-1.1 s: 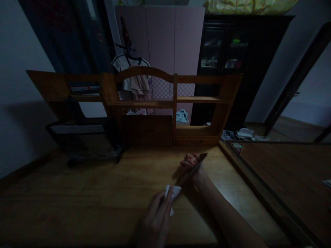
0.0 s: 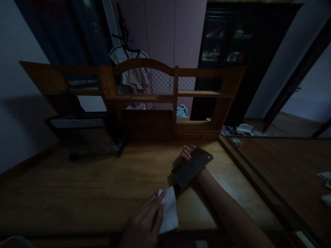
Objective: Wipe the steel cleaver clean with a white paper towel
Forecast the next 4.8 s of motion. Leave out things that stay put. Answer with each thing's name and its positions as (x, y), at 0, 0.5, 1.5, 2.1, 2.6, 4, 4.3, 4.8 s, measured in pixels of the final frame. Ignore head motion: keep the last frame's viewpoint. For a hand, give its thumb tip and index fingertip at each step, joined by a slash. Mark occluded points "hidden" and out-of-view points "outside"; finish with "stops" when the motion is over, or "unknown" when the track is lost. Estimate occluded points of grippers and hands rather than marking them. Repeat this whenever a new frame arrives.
white paper towel: (168, 209) (173, 203) (175, 201) (170, 202) (163, 204) (169, 197) (168, 200) (167, 199)
left hand: (162, 209)/(167, 191) (169, 201)/(176, 185) (169, 208)/(177, 188) (157, 214)/(169, 193) (159, 214)/(164, 193) (152, 223)/(167, 205) (161, 223)/(166, 202) (163, 222)/(163, 198)

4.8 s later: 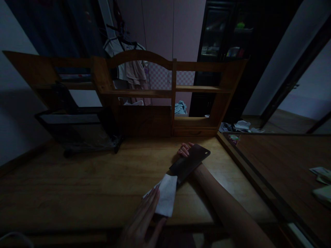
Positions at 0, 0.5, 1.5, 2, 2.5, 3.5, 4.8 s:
white paper towel: (164, 195) (169, 198) (165, 196) (163, 189) (169, 190) (175, 187) (171, 188)
left hand: (160, 217)/(160, 194) (153, 211)/(165, 194) (151, 205)/(161, 191) (148, 198)/(155, 184) (155, 201)/(162, 185) (164, 203)/(178, 188) (168, 201)/(171, 180)

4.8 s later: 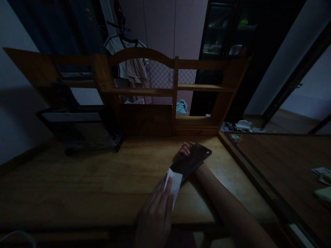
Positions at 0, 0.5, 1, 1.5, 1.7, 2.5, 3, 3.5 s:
white paper towel: (173, 187) (165, 196) (173, 187) (178, 182) (174, 186) (163, 198) (174, 187) (166, 195)
left hand: (169, 200)/(173, 179) (156, 212)/(167, 194) (164, 199)/(174, 182) (172, 193)/(178, 177) (164, 199)/(173, 183) (152, 216)/(166, 204) (169, 198)/(178, 184) (157, 212)/(170, 200)

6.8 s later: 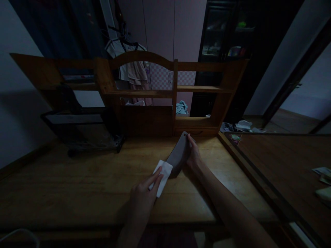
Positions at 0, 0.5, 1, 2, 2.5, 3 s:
white paper towel: (161, 177) (166, 170) (164, 172) (153, 189) (146, 199) (145, 197)
left hand: (160, 177)/(162, 169) (167, 166)/(167, 161) (165, 171)/(163, 165) (151, 192)/(155, 183) (134, 212)/(151, 196) (140, 205)/(148, 194)

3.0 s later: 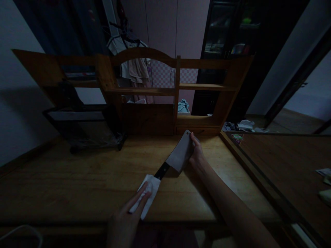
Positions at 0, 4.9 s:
white paper towel: (146, 195) (146, 172)
left hand: (141, 202)/(150, 192) (146, 185)/(141, 165)

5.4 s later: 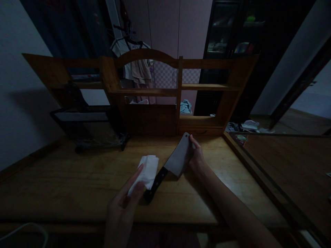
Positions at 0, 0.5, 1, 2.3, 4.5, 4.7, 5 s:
steel cleaver with black handle: (175, 163) (175, 162) (174, 162) (176, 162) (176, 157) (175, 156) (174, 152)
white paper towel: (145, 174) (143, 176) (140, 175) (165, 176) (145, 178) (147, 179) (149, 180)
left hand: (142, 181)/(141, 169) (146, 184)/(140, 170) (142, 182)/(139, 172) (158, 189)/(164, 171) (144, 181)/(155, 175) (146, 178)/(156, 177) (149, 178)/(152, 171)

